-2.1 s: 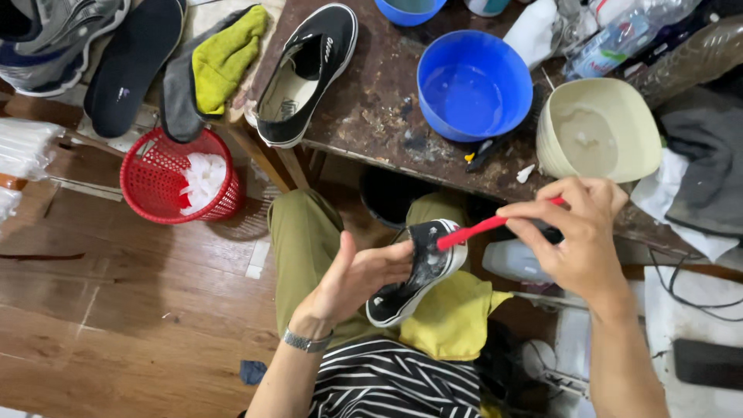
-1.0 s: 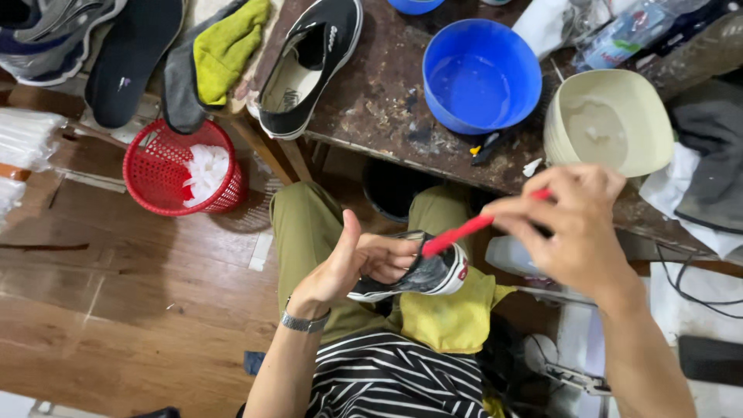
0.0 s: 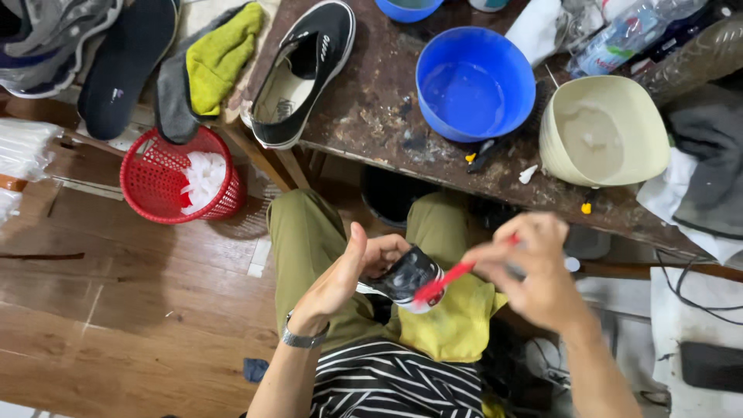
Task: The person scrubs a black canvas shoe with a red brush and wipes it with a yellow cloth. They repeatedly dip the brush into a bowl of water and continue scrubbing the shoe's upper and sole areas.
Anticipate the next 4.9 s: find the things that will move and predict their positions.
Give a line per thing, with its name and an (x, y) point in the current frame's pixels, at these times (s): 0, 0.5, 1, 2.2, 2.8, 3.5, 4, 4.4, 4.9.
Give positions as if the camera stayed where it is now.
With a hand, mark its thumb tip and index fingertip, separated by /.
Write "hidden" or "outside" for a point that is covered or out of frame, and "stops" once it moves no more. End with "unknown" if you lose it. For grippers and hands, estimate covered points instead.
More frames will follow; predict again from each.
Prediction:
black canvas shoe: (409, 276) (418, 282) (408, 273) (401, 278) (403, 275) (395, 271) (393, 267) (382, 279) (397, 268)
red brush: (462, 269) (458, 257) (465, 236) (459, 249) (454, 260) (444, 282) (494, 239) (462, 252) (451, 257)
left hand: (360, 231)/(417, 275) (373, 235)/(423, 272) (353, 230)/(408, 270) (354, 228)/(415, 274) (372, 228)/(419, 275) (354, 221)/(409, 269) (367, 209)/(411, 259) (379, 209)/(401, 264) (350, 241)/(395, 268)
right hand: (478, 272)/(465, 267) (473, 259)/(468, 257) (480, 241)/(475, 235) (475, 252)/(468, 247) (471, 265)/(462, 259) (461, 284)/(454, 276) (509, 247)/(504, 240) (472, 259)/(467, 251) (465, 267)/(458, 260)

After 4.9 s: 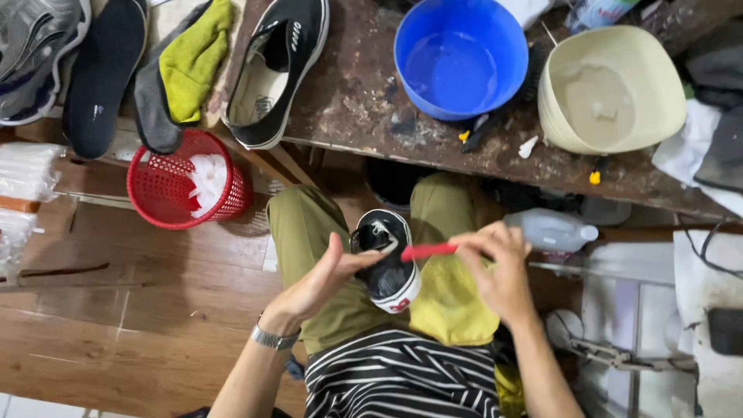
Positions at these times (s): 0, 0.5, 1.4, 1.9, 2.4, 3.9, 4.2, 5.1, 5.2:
black canvas shoe: (388, 265) (388, 256) (397, 264) (393, 245) (393, 228) (372, 217) (365, 229) stops
red brush: (446, 248) (452, 239) (454, 249) (473, 219) (568, 292) (429, 312) (486, 290) (400, 345) (424, 339)
yellow cloth: (453, 302) (453, 302) (453, 302) (453, 302) (486, 292) (406, 239) (428, 282) (390, 282) (396, 321)
left hand: (336, 242)/(388, 264) (350, 241)/(395, 262) (341, 242)/(399, 265) (332, 227)/(397, 235) (315, 234)/(388, 222) (302, 305)/(373, 228) (257, 275)/(335, 219) (249, 252)/(342, 204) (243, 255)/(325, 226)
right hand: (461, 258)/(453, 250) (466, 246)/(460, 238) (470, 253)/(462, 245) (488, 232)/(485, 225) (508, 306)/(535, 321) (429, 264)/(444, 290) (455, 278)/(460, 284) (417, 292)/(414, 306) (435, 310)/(404, 308)

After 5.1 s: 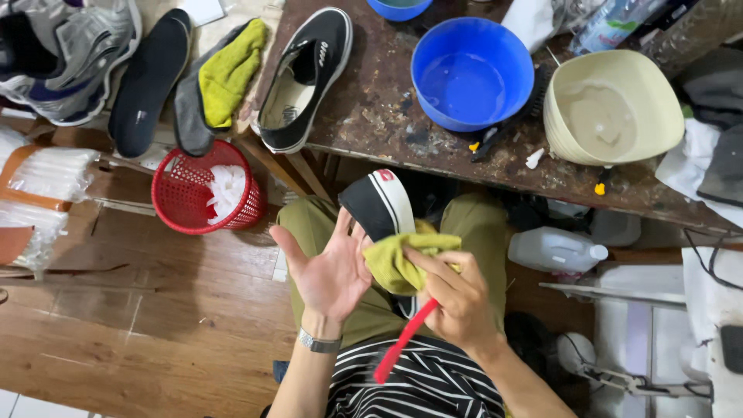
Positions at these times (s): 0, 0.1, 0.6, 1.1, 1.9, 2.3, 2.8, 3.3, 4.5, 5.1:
black canvas shoe: (383, 218) (381, 222) (381, 223) (395, 222) (385, 238) (396, 251) (414, 256) (465, 280) (440, 259) (423, 261)
red brush: (409, 332) (431, 330) (437, 332) (397, 296) (595, 270) (503, 289) (573, 263) (540, 229) (509, 236) (584, 217)
yellow cloth: (404, 260) (409, 300) (411, 296) (409, 220) (493, 283) (466, 326) (476, 332) stops
left hand: (273, 236)/(360, 196) (267, 238)/(344, 215) (261, 229)/(355, 197) (281, 216)/(392, 186) (315, 203)/(404, 238) (353, 190)/(411, 262) (418, 297)/(417, 275) (433, 392)/(417, 365) (410, 239)/(434, 259) (394, 244)/(427, 239)
right hand: (427, 282)/(423, 297) (442, 304)/(413, 299) (432, 305)/(444, 312) (438, 258)/(432, 273) (531, 283)/(558, 291) (493, 322)/(510, 333) (539, 285)/(529, 281) (511, 295)/(482, 267) (459, 268)/(466, 244) (578, 255)/(556, 257)

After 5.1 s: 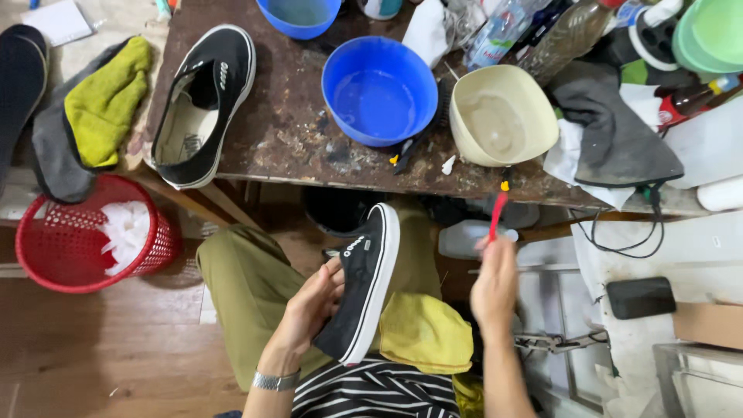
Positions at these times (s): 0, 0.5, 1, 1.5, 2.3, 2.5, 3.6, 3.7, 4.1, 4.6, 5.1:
black canvas shoe: (362, 284) (324, 289) (305, 270) (300, 276) (296, 284) (302, 284) (307, 277) (308, 279) (317, 284) (322, 282) (312, 277)
red brush: (498, 216) (521, 122) (563, 123) (562, 136) (413, 93) (418, 89) (367, 262) (348, 340) (357, 324) (344, 343) (351, 350)
left hand: (329, 274)/(363, 260) (279, 329)/(295, 279) (220, 327)/(289, 278) (225, 315)/(297, 259) (205, 322)/(290, 270) (205, 317)/(295, 269) (195, 301)/(310, 262) (206, 291)/(307, 266) (213, 289)/(312, 270) (222, 293)/(318, 264) (210, 305)/(309, 262)
right hand: (499, 252)/(481, 256) (543, 129)/(544, 134) (588, 138)/(585, 143) (583, 162)/(583, 151) (431, 102)/(438, 98) (436, 100)/(442, 96) (385, 260)/(386, 257) (366, 334)/(361, 327) (377, 312)/(379, 306) (372, 332)/(360, 331) (373, 350)/(371, 341)

